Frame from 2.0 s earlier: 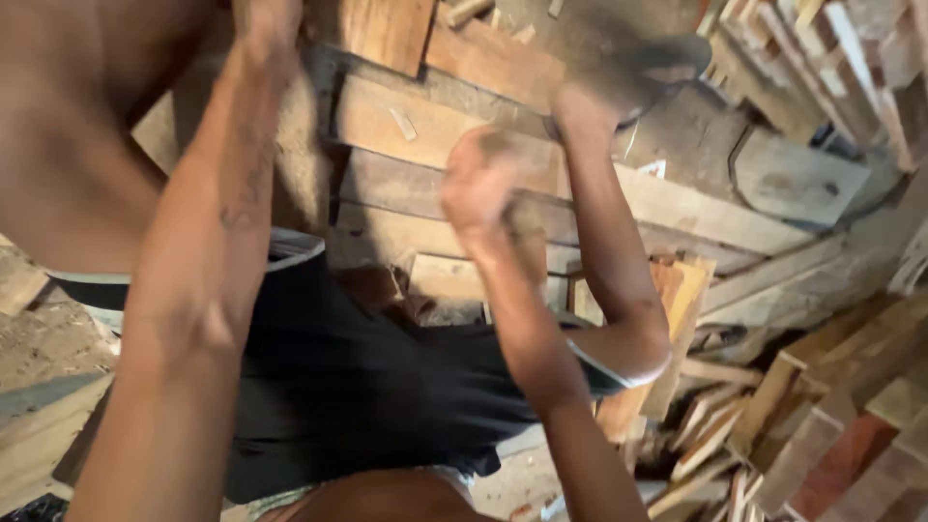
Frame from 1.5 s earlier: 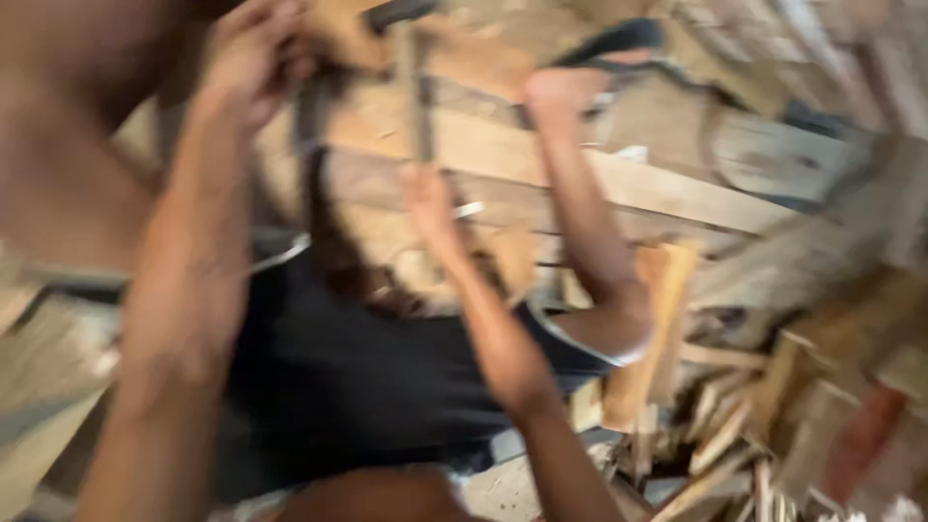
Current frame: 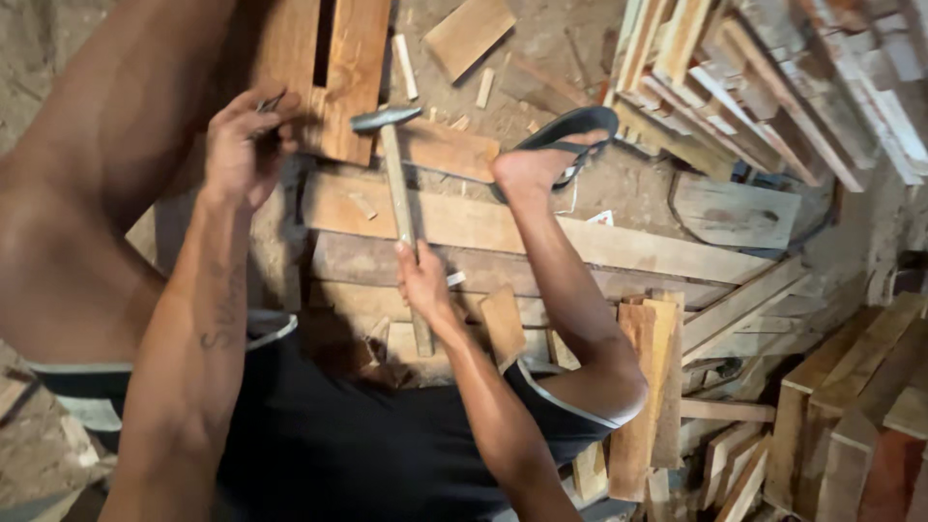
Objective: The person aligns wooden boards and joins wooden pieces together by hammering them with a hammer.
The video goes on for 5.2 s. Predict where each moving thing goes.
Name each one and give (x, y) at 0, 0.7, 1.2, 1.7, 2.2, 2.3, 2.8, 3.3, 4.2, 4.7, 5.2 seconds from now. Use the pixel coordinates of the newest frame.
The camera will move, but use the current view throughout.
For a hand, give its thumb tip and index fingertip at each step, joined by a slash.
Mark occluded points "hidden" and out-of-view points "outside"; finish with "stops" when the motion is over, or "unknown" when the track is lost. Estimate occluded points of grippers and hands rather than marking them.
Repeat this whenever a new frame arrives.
hammer with wooden handle: (399, 196) (375, 163) (364, 163) (393, 175) (392, 197) (365, 157) (366, 162) (399, 257) (385, 284) stops
slotted wooden panel: (331, 61) (331, 61) (331, 61) (331, 61) (331, 61) (331, 61) (331, 61) (331, 61) (195, 96) outside outside
left hand: (267, 116)/(277, 94) (302, 103)/(291, 101) (306, 106)/(294, 103) (258, 94)/(257, 102) (250, 104)/(245, 102) (249, 100)/(244, 104) (241, 101)/(241, 107) (195, 126)/(224, 141) (191, 136)/(206, 136) (256, 145)/(236, 155) (274, 108)/(277, 129)
right hand: (399, 246)/(401, 261) (398, 239)/(412, 237) (395, 232)/(415, 222) (400, 225)/(423, 218) (400, 221)/(417, 208) (384, 221)/(405, 212) (382, 240)/(398, 239) (413, 309)/(419, 303) (288, 204)/(298, 108) (346, 110)/(378, 129) (391, 47)/(411, 79)

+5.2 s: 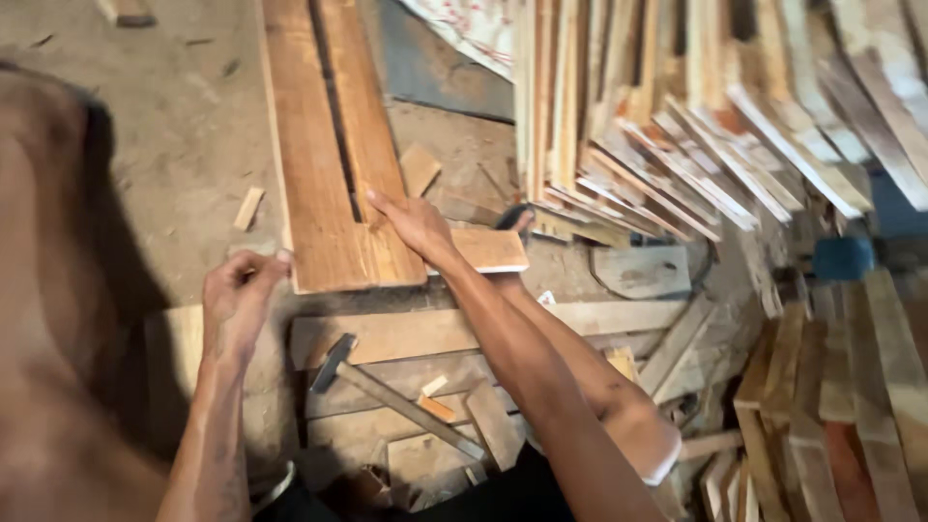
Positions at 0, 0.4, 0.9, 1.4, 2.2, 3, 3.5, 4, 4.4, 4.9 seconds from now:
hammer with wooden handle: (392, 397) (392, 397) (392, 397) (392, 397) (392, 397) (392, 397) (356, 379) (354, 398) (380, 414) (379, 416)
slotted wooden panel: (334, 123) (367, 150) (452, 94) outside (856, 58) hidden hidden hidden hidden hidden
handful of nails: hidden hidden hidden hidden hidden hidden hidden (288, 337) (245, 349) hidden
left hand: (282, 257)/(279, 273) (313, 224)/(344, 232) (396, 181)/(407, 203) outside (310, 267)/(321, 276) (287, 301)/(291, 299) (230, 332)/(243, 325) (269, 316)/(275, 306) (220, 326)/(234, 319) unknown
right hand: (369, 193)/(380, 211) (409, 226)/(409, 252) (498, 188)/(502, 193) outside (925, 52)/outside (583, 258)/(596, 236) (375, 390)/(391, 367) (368, 424)/(369, 392) (382, 441)/(393, 420) (381, 446)/(393, 423)

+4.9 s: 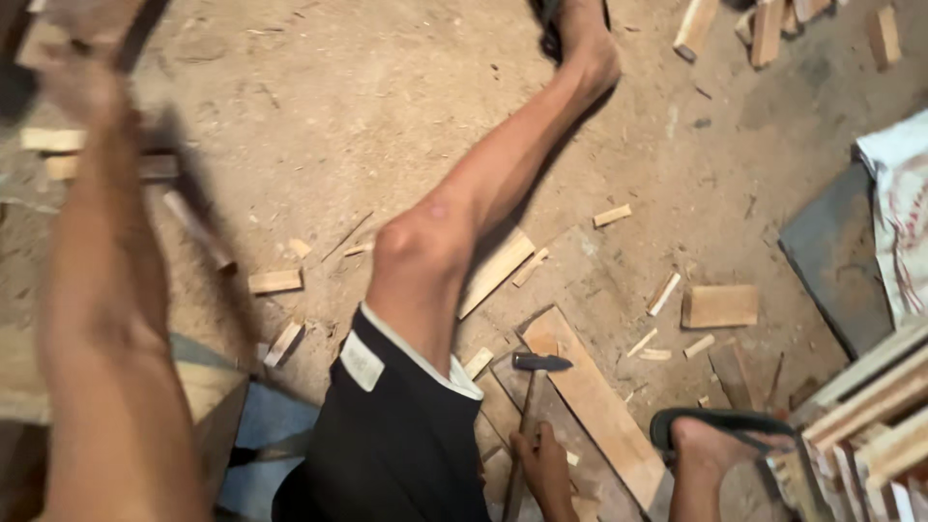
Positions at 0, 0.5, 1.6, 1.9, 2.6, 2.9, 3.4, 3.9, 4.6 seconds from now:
hammer with wooden handle: (529, 416) (528, 421) (526, 378) stops
long wooden plank: (90, 22) (217, 10) (778, 254) (750, 255) (720, 290) (724, 285) (712, 263) (712, 245) (702, 256)
short pale wooden board: (493, 271) (493, 271) (493, 271) (516, 231) (589, 210) (624, 236) (645, 250) (633, 253) (626, 247)
left hand: (106, 11)/outside (194, 33)/(184, 51) (613, 281)/(603, 264) (513, 221)/(509, 176) (563, 232)/(583, 177) (598, 238)/(636, 204) (607, 255)/(647, 223) (599, 256)/(630, 226) (601, 250)/(635, 221)
right hand: (515, 435)/(533, 433) (514, 427)/(534, 428) (700, 321)/(682, 285) (650, 325)/(636, 307) (658, 329)/(645, 321) (664, 324)/(655, 320) (679, 269)/(688, 271) (630, 283)/(660, 295) (648, 273)/(658, 281)

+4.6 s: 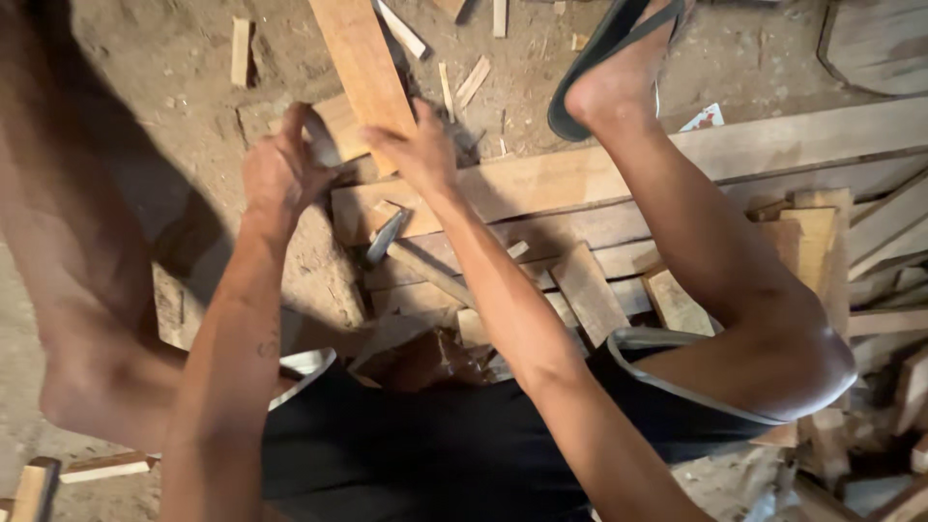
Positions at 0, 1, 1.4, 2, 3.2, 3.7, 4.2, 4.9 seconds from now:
long wooden plank: (360, 61) (358, 38) (361, 66) (365, 67) (364, 69) (381, 84) (381, 84) (358, 72)
short pale wooden board: (336, 130) (329, 119) (327, 120) (326, 117) (315, 120) (325, 129) (322, 118) (320, 122)
left hand: (329, 161)/(305, 106) (326, 159)/(300, 89) (306, 102)/(302, 89) (315, 134)/(300, 79) (308, 157)/(293, 92) (322, 169)/(303, 93) (317, 160)/(297, 83) (318, 162)/(300, 93)
right hand: (368, 130)/(406, 101) (350, 115)/(408, 74) (386, 133)/(406, 113) (373, 133)/(395, 114) (374, 131)/(395, 113) unknown

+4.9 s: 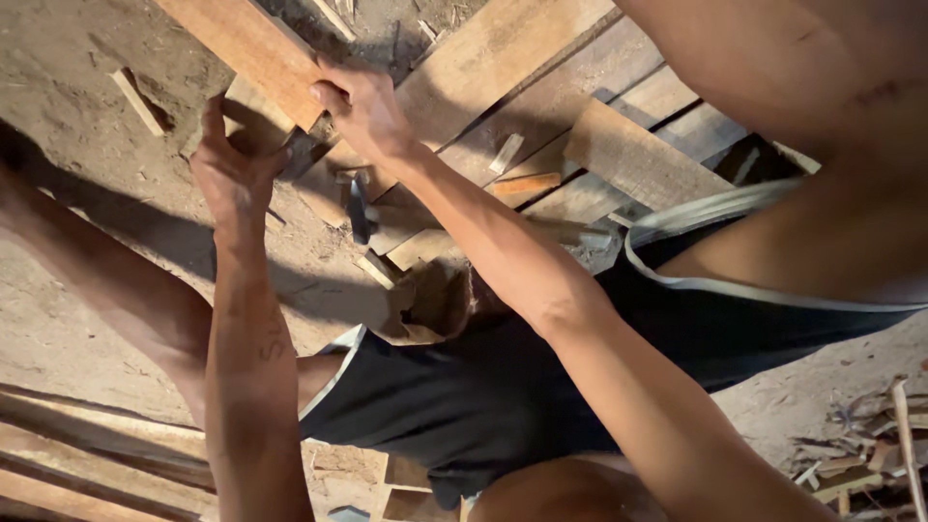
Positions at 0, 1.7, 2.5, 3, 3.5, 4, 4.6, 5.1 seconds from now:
long wooden plank: (242, 41) (318, 68) (326, 77) (282, 58) (237, 25) (237, 11) (261, 32) (265, 46)
short pale wooden board: (257, 113) hidden hidden (243, 105) (243, 93) (262, 119) stops
right hand: (318, 91)/(314, 71) (350, 65)/(353, 29) (348, 69)/(348, 33) (336, 79)/(339, 40) (315, 71)/(318, 36) (319, 72)/(320, 36) (320, 73)/(322, 37) (324, 79)/(327, 44)

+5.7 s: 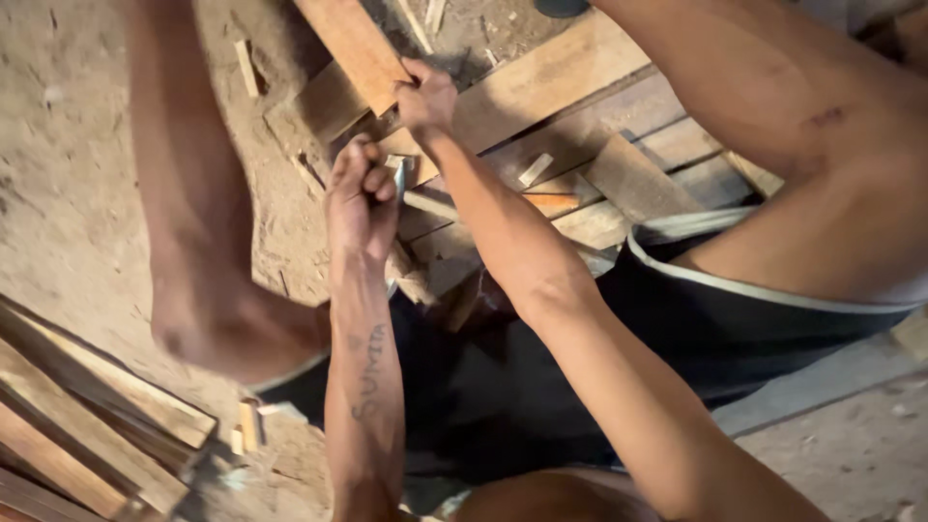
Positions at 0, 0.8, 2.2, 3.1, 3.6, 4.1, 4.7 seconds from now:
hammer with wooden handle: (439, 207) (439, 207) (395, 104) outside outside (434, 99) (464, 135)
long wooden plank: (348, 41) (349, 51) (351, 109) stops
handful of nails: hidden (336, 156) hidden hidden hidden hidden (354, 149)
left hand: (349, 145)/(360, 139) (324, 112)/(326, 95) (342, 76)/(335, 75) (386, 128)/(381, 124) unknown
right hand: (397, 82)/(405, 58) (407, 112)/(415, 84) (444, 149)/(447, 111) (457, 139)/(464, 115) (470, 154)/(490, 145) (465, 146)/(492, 129) (474, 178)/(494, 183)

